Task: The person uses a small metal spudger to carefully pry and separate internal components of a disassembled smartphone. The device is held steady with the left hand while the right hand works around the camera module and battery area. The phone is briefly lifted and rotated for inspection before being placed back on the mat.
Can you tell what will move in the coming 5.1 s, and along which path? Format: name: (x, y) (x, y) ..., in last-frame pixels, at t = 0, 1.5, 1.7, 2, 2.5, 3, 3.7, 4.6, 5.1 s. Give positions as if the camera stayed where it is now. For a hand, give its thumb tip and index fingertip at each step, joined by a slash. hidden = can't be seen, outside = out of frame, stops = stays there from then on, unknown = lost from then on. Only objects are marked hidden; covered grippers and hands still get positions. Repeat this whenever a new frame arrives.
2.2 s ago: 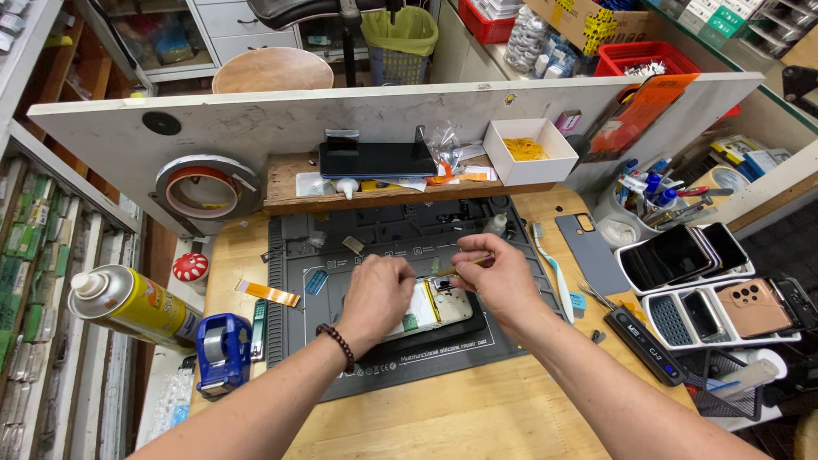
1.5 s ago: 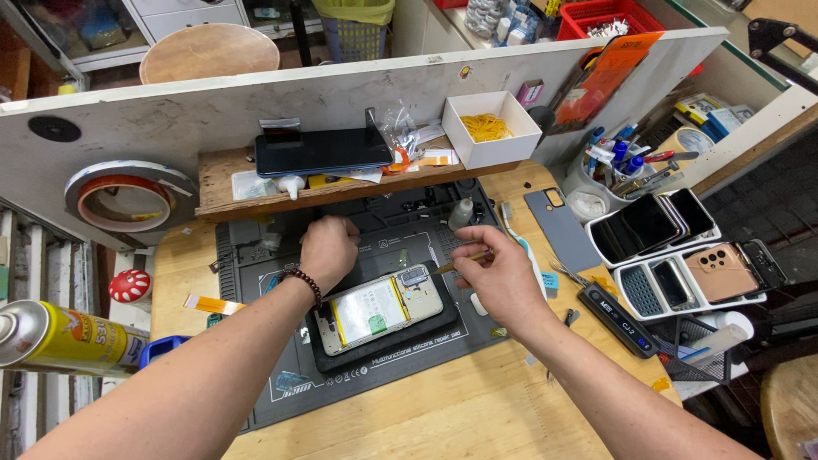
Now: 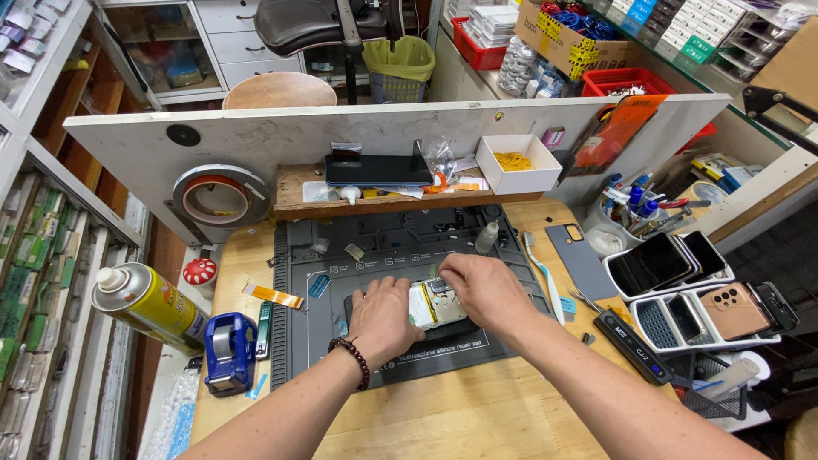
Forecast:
small brass screwdriver-like tool: (446, 276) (462, 273) (464, 275) (468, 275) (469, 278) (487, 283) (485, 282) (482, 283) hidden
small beige adhesive strip: (354, 252) (354, 252) (354, 252) (354, 252) (354, 252) (347, 263) (338, 279) (326, 275) (409, 263)
left hand: (422, 340)/(407, 293) (421, 340)/(407, 291) (422, 340)/(407, 290) (432, 333)/(411, 272) (388, 275)/(387, 272) (391, 260)/(390, 249) (340, 253)/(345, 245) (306, 248)/(316, 252) (378, 247)/(381, 255)
right hand: (447, 276)/(445, 274) (462, 275)/(449, 261) (470, 278)/(454, 262) (467, 267)/(465, 253) (465, 270)/(467, 258) (483, 274)/(483, 266) (483, 272)/(482, 265) (492, 262)/(482, 244) (422, 267)/(427, 262)

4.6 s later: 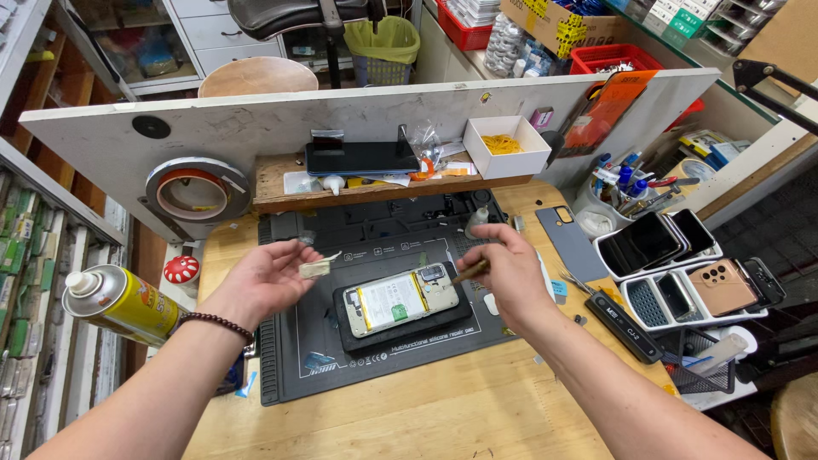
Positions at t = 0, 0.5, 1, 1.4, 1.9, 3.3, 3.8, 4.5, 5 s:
small brass screwdriver-like tool: (473, 270) hidden hidden hidden hidden (432, 278) (467, 310) (499, 263) (478, 258)
opened smartphone with exposed battery: (400, 300) (400, 300) (400, 300) (400, 300) (400, 300) (400, 300) (400, 300) (406, 296) (404, 280)
black rectangular support pad: (404, 317) (404, 317) (404, 317) (404, 317) (404, 317) (404, 317) (404, 317) (410, 315) (409, 297)
small beige adhesive strip: (314, 268) (397, 254) (400, 256) (404, 263) (393, 280) hidden hidden (282, 301) (282, 301)
left hand: (293, 241)/(303, 245) (366, 238)/(370, 246) (384, 253)/(380, 234) (395, 259)/(397, 257) (392, 289)/(396, 291) (285, 299)/(283, 295) (297, 295)/(291, 296) (407, 349)/(392, 268) (418, 318)/(387, 260)
right hand: (483, 248)/(472, 230) (412, 256)/(416, 252) (422, 266)/(417, 255) (408, 278)/(407, 271) (395, 284)/(393, 276) (434, 275)/(424, 267) (457, 252)/(441, 255) (508, 241)/(503, 244) (477, 251)/(479, 233)

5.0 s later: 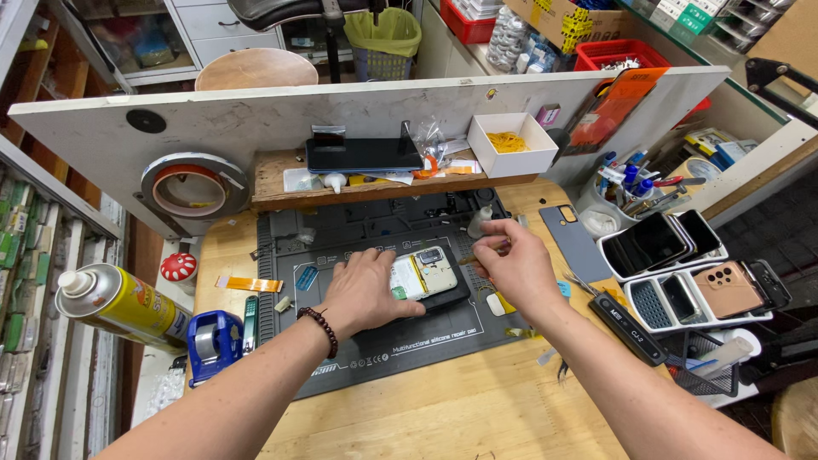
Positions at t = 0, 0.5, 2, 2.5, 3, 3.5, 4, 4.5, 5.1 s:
small brass screwdriver-like tool: (481, 257) (469, 261) (438, 247) (453, 249) (468, 247) (455, 247) (477, 255) (470, 248) (463, 246)
left hand: (419, 317)/(388, 257) (418, 308)/(391, 261) (415, 309)/(390, 259) (415, 308)/(390, 260) (423, 296)/(398, 243) (386, 261)/(386, 259) (373, 244)/(383, 237) (411, 315)/(386, 266) (412, 316)/(386, 264)
right hand: (479, 250)/(481, 231) (475, 255)/(473, 235) (441, 250)/(436, 243) (458, 253)/(442, 240) (467, 248)/(458, 230) (452, 244)/(451, 230) (475, 251)/(473, 238) (469, 246)/(467, 233) (468, 245)/(459, 228)

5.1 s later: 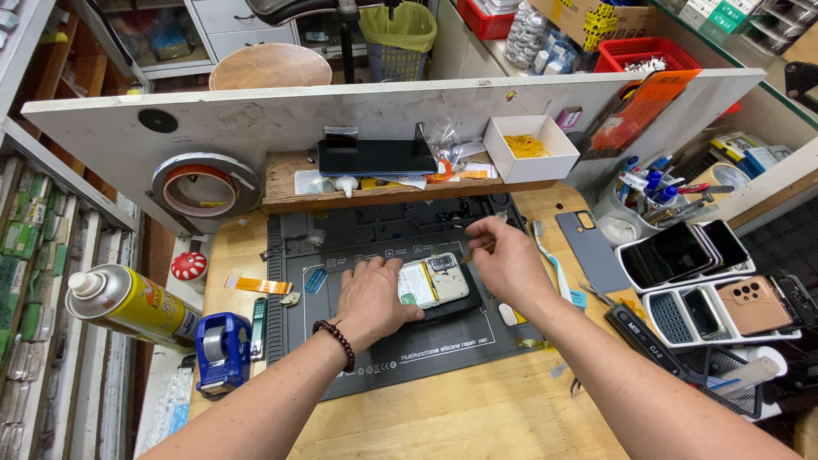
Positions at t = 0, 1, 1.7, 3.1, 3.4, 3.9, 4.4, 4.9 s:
small brass screwdriver-like tool: (476, 250) hidden hidden (463, 250) (483, 256) (489, 253) (480, 251) (498, 257)
opened smartphone with exposed battery: (415, 284) (414, 286) (415, 284) (410, 289) (410, 289) (410, 289) (415, 292) (406, 302)
left hand: (421, 320)/(396, 266) (420, 319)/(396, 265) (419, 319)/(395, 262) (397, 261)/(397, 262) (386, 248)/(385, 245) (374, 239)/(377, 239) (422, 328)/(396, 268) (377, 254)/(382, 247)
right hand: (480, 250)/(472, 232) (444, 248)/(442, 237) (462, 252)/(446, 230) (461, 244)/(460, 233) (477, 249)/(478, 241) (486, 246)/(487, 237) (475, 246)/(475, 238) (495, 249)/(495, 242)

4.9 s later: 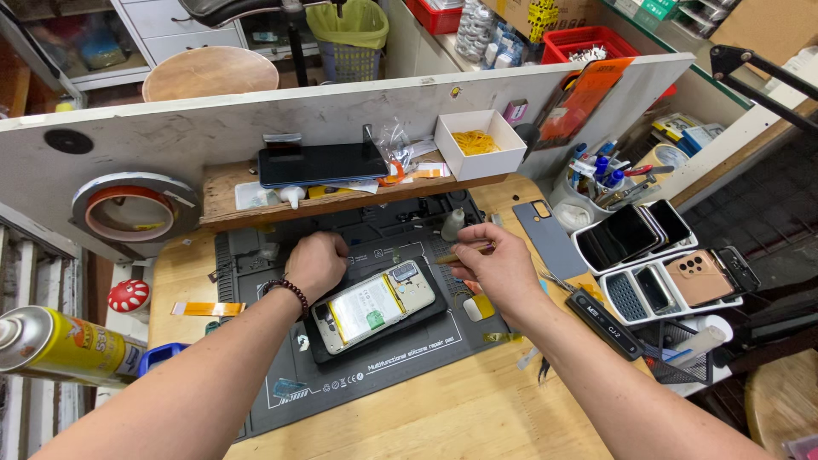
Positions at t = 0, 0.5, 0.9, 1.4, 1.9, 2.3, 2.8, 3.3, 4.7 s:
small brass screwdriver-like tool: (460, 254) (455, 257) (439, 253) (427, 248) hidden hidden hidden hidden hidden
opened smartphone with exposed battery: (374, 305) (374, 305) (384, 301) (387, 296) (389, 297) (389, 298) (387, 296) (388, 297) (376, 308)
left hand: (340, 260)/(345, 252) (343, 241)/(343, 241) (384, 317)/(363, 268) (391, 337)/(374, 280) (392, 338)/(374, 281) (393, 336)/(375, 277) (392, 337)/(375, 279) (392, 336)/(374, 278) (337, 258)/(347, 250)
right hand: (457, 247)/(456, 239) (451, 249)/(450, 243) (431, 248)/(431, 240) (422, 244)/(423, 233) (400, 235)/(381, 213) (402, 238)/(383, 229) (402, 239)/(384, 226) (402, 244)/(385, 236) (440, 240)/(436, 232)

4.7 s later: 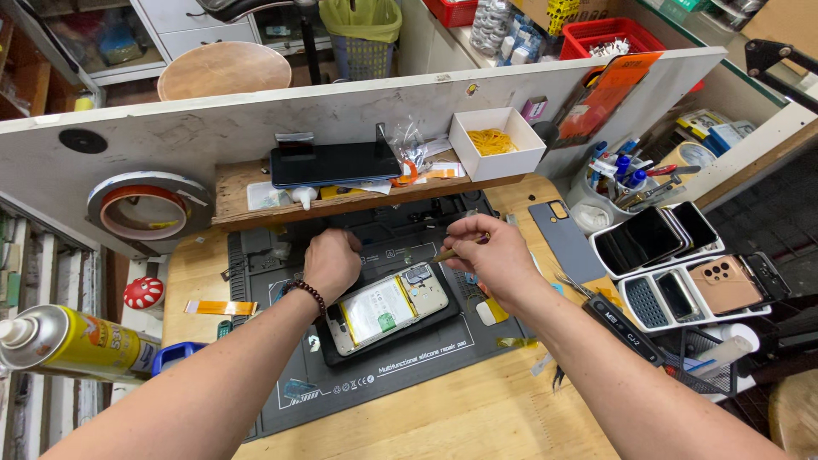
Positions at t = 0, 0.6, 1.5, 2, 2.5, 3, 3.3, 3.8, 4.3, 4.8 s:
small brass screwdriver-like tool: hidden hidden hidden hidden hidden hidden hidden (419, 248) (428, 251) (459, 254)
opened smartphone with exposed battery: (387, 308) (387, 308) (397, 295) (396, 296) (395, 298) (395, 297) (395, 299) (394, 300) (390, 307) (390, 307)
left hand: (348, 256)/(358, 248) (343, 250)/(350, 245) (410, 332)/(382, 274) (410, 330)/(383, 274) (409, 333)/(385, 276) (407, 331)/(383, 274) (410, 332)/(384, 274) (409, 331)/(382, 271) (394, 280)/(390, 275) (355, 256)/(358, 253)
right hand: (453, 241)/(449, 232) (444, 244)/(440, 236) (405, 257)/(414, 242) (402, 252)/(381, 239) (403, 255)/(385, 242) (406, 256)/(389, 245) (395, 262)/(385, 250) (419, 245)/(404, 232) (425, 244)/(422, 226) (456, 242)/(456, 230)

